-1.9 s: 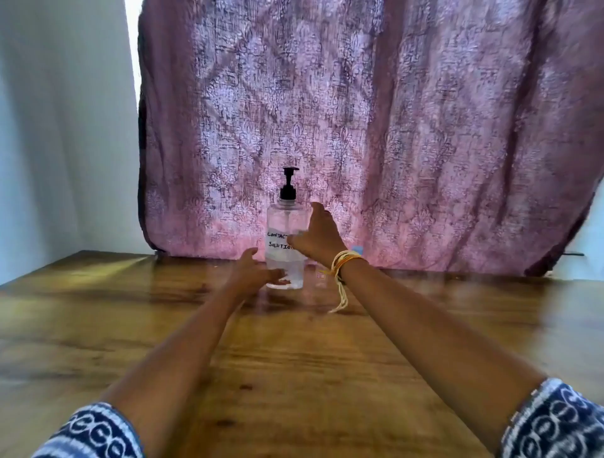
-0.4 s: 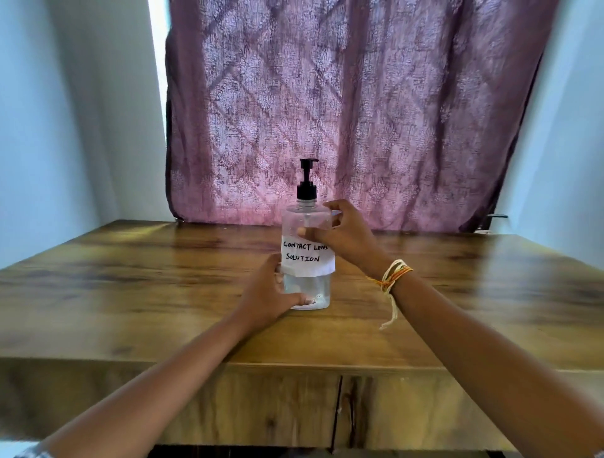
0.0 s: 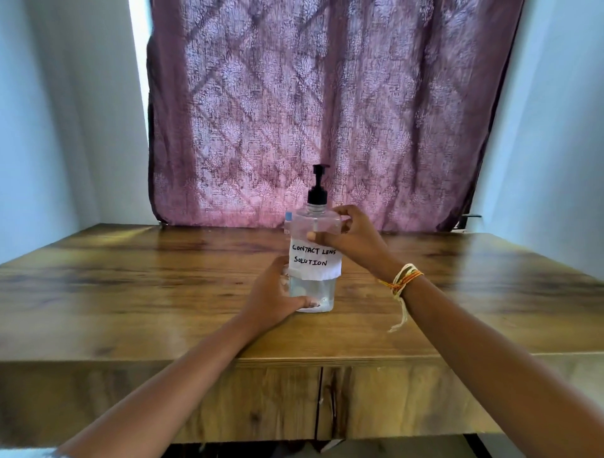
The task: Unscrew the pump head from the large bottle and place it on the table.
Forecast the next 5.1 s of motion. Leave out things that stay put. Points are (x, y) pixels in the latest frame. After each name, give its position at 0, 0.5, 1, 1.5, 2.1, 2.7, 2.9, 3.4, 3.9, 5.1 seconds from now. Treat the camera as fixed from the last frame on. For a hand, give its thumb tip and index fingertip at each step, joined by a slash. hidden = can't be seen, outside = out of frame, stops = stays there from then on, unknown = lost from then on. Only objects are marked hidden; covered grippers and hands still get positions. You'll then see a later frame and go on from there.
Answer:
black pump head with tube: (317, 193) (319, 185) (317, 188) (318, 193) (317, 188) (318, 187) (318, 189) (318, 185) (315, 185) (358, 113)
left hand: (320, 304)/(300, 262) (330, 220)/(324, 208) (327, 225)/(322, 217) (332, 224)/(324, 215) (330, 224)/(321, 217) (330, 223)/(323, 217) (329, 224)/(321, 217) (330, 223)/(322, 218) (330, 223)/(323, 218) (325, 228)/(314, 219)
right hand: (309, 237)/(330, 216) (301, 194)/(316, 193) (313, 200)/(314, 191) (318, 202)/(315, 178) (308, 201)/(319, 179) (306, 198)/(313, 184) (314, 196)/(319, 182) (305, 195)/(312, 177) (309, 198)/(320, 180) (353, 101)/(356, 97)

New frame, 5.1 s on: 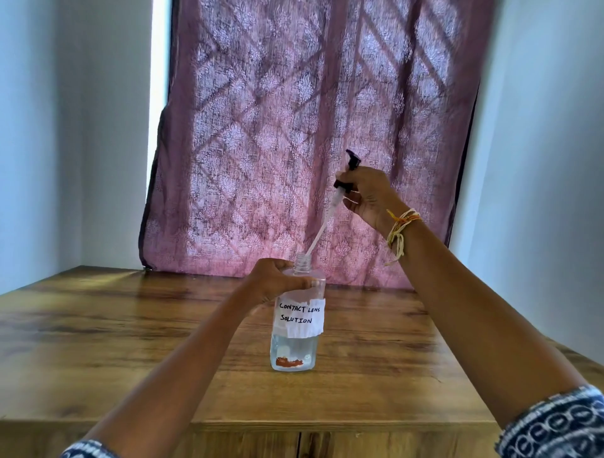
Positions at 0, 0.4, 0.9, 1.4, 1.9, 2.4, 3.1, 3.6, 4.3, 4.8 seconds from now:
large clear bottle labeled contact lens solution: (297, 317) (298, 317) (297, 316) (298, 317) (298, 316) (299, 316) (367, 302) (383, 304) stops
black pump head with tube: (342, 188) (367, 192) (374, 162) (378, 255) (381, 287) (377, 315) (438, 331) (443, 347) (436, 348) (436, 348)
left hand: (310, 285)/(300, 276) (311, 285)/(302, 280) (311, 284)/(301, 276) (314, 282)/(301, 270) (309, 340)/(298, 306) (301, 365)/(295, 326) (375, 345)/(367, 324) (385, 345)/(376, 325) (370, 345)/(351, 313) (307, 323)/(302, 304)
right hand: (337, 178)/(341, 176) (364, 178)/(372, 179) (371, 143)/(376, 153) (380, 239)/(382, 249) (390, 281)/(389, 283) (382, 311)/(395, 312) (436, 336)/(437, 327) (442, 356)/(440, 338) (479, 351)/(472, 341) (356, 325)/(347, 327)

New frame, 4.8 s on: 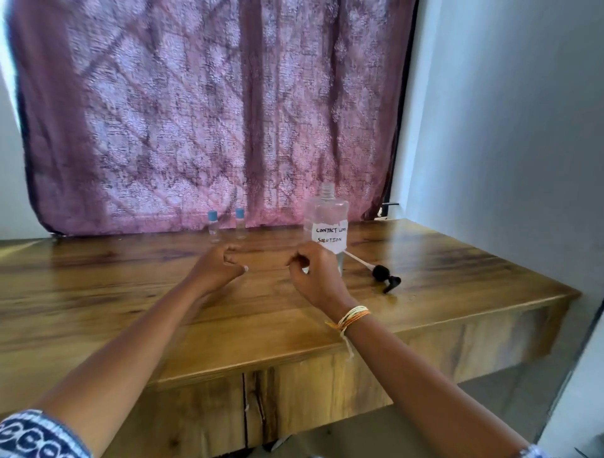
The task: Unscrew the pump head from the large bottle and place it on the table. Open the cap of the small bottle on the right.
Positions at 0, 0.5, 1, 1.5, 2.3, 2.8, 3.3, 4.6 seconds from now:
small clear bottle: (240, 223) (240, 223) (239, 221) (240, 226) (238, 271) (235, 277) (248, 274) (262, 276)
small clear bottle with blue cap: (213, 226) (213, 226) (214, 225) (212, 227) (207, 273) stops
small blue bottle cap: (240, 213) (240, 213) (239, 212) (240, 216) (239, 253) (234, 260) (248, 257) (263, 254)
left hand: (248, 267)/(242, 249) (217, 253)/(212, 241) (223, 232)/(205, 222) (219, 238)/(211, 235) (216, 288)/(207, 279) (216, 303)/(205, 278) (231, 289)/(207, 276) (268, 273)/(273, 268)
right hand: (297, 262)/(288, 265) (238, 253)/(241, 245) (232, 232)/(245, 225) (232, 233)/(240, 235) (232, 289)/(233, 278) (235, 301)/(232, 276) (245, 296)/(250, 272) (254, 260)/(264, 247)

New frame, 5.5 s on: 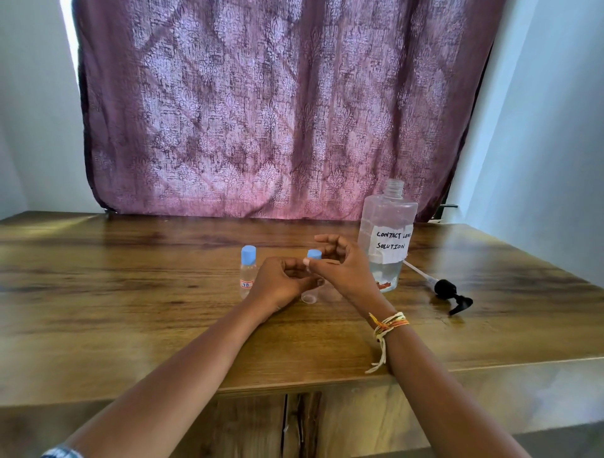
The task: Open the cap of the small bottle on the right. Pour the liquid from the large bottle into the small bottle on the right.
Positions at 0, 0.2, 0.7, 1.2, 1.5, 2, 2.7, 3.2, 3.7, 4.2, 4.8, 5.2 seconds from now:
small blue bottle cap: (314, 256) (313, 259) (313, 258) (313, 257) (312, 257) (312, 257) (319, 243) (301, 253) stops
right hand: (308, 262)/(314, 240) (307, 266)/(312, 236) (304, 269)/(312, 238) (309, 266)/(316, 238) (306, 267)/(316, 238) (310, 267)/(317, 240) (317, 246)/(318, 238) (306, 257)/(301, 252) (300, 259)/(301, 249) (336, 288)/(330, 279) (383, 220)/(403, 196) (372, 215)/(386, 209)

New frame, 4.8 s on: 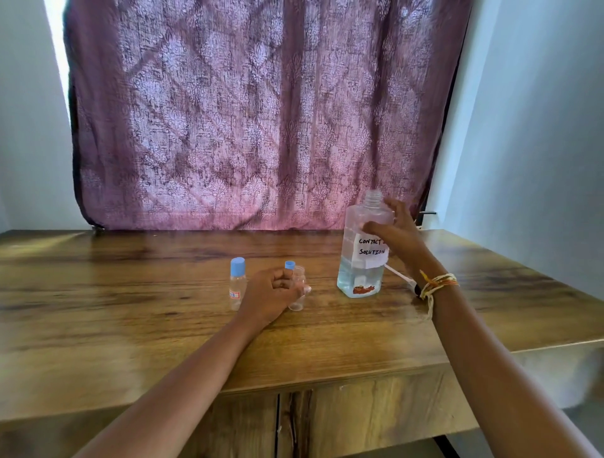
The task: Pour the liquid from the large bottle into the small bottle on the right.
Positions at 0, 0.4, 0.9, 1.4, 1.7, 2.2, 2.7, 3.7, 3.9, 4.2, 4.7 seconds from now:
large clear bottle labeled contact lens solution: (365, 247) (366, 253) (358, 245) (340, 244) (340, 250) (345, 252) (345, 250) stops
left hand: (308, 289)/(301, 281) (308, 285)/(300, 281) (304, 281)/(298, 269) (306, 282)/(304, 275) (307, 282)/(306, 275) (304, 278)/(303, 271) stops
right hand: (364, 228)/(381, 205) (353, 224)/(366, 218) (337, 233)/(357, 206) (315, 258)/(329, 221) (313, 266)/(321, 230) (318, 266)/(320, 236) (316, 264)/(318, 237) (315, 261)/(316, 235) stops

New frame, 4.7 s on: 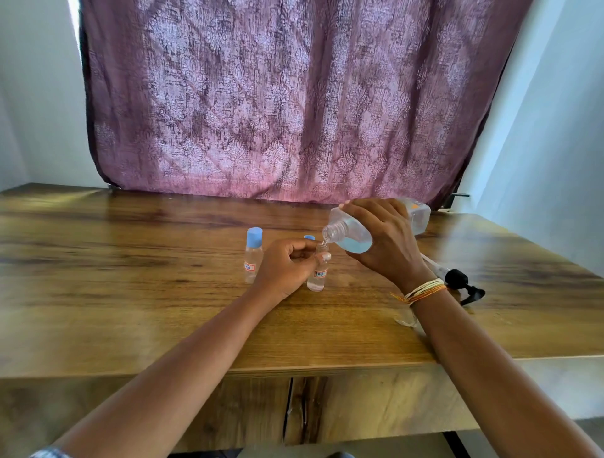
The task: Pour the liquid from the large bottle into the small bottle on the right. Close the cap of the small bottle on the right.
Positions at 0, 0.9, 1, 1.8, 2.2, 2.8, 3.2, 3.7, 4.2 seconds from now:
left hand: (327, 256)/(324, 248) (326, 255)/(324, 248) (326, 256)/(325, 248) (326, 256)/(324, 247) (326, 256)/(325, 249) (326, 259)/(323, 248) (328, 282)/(323, 252) (325, 284)/(323, 254) (323, 286)/(325, 262)
right hand: (340, 236)/(344, 210) (339, 236)/(344, 209) (339, 236)/(343, 209) (338, 240)/(342, 211) (334, 244)/(343, 210) (368, 196)/(383, 174) (367, 195)/(380, 183) (390, 176)/(415, 164) (321, 229)/(305, 215)

